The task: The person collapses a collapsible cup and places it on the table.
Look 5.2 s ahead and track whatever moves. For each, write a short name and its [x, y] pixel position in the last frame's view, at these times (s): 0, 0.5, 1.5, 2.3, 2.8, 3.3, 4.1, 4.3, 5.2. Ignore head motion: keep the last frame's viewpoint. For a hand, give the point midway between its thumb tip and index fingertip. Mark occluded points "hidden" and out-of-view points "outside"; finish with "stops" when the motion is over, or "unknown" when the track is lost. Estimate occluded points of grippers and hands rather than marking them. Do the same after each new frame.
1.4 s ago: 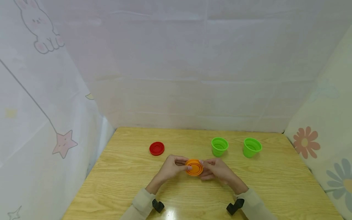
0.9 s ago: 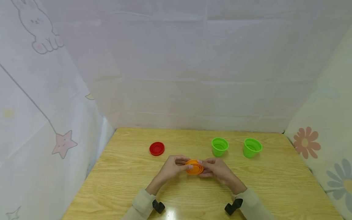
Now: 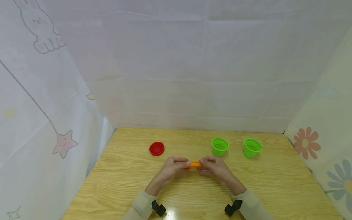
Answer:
orange collapsible cup: [194, 165] [192, 164] [191, 164] [187, 150] stops
left hand: [185, 162] [185, 162] [180, 161] [177, 149] [178, 147] [178, 148] [189, 138] [195, 139] [209, 145]
right hand: [195, 162] [194, 165] [193, 162] [188, 149] [189, 148] [189, 149] [196, 141] [207, 137] [219, 146]

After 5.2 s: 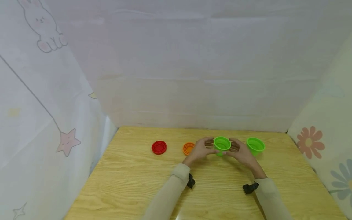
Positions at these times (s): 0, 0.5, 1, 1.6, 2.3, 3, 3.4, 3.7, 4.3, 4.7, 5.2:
green collapsible cup: [222, 145] [221, 145] [217, 148] [202, 157] [195, 165] [196, 169] stops
left hand: [212, 144] [214, 144] [210, 145] [195, 155] [188, 161] [187, 163] [186, 161] [186, 161] [187, 164] stops
right hand: [222, 145] [220, 145] [216, 146] [201, 156] [195, 161] [194, 162] stops

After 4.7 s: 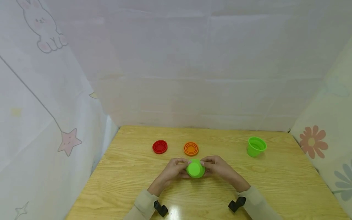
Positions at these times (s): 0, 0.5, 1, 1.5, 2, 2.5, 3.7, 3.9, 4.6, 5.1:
green collapsible cup: [195, 169] [196, 170] [196, 170] [193, 167] [196, 166] [193, 163] [196, 174] [196, 172] [195, 159] [193, 167]
left hand: [187, 165] [187, 164] [188, 167] [185, 161] [186, 161] [184, 160] [190, 166] [188, 164] [185, 157] [186, 159]

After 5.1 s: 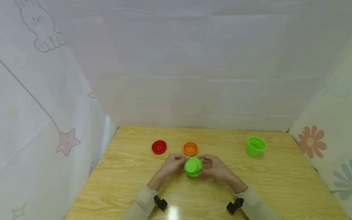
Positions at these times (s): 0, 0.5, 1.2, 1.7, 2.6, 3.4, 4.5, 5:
right hand: [192, 166] [192, 169] [196, 159] [195, 160] [195, 163] [195, 162] [196, 163] [198, 164]

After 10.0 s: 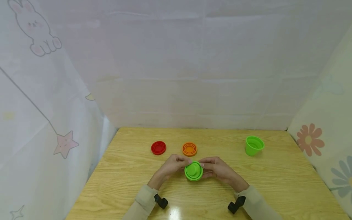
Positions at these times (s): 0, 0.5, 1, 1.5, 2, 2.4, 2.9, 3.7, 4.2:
green collapsible cup: [194, 171] [193, 167] [193, 162] [193, 168] stops

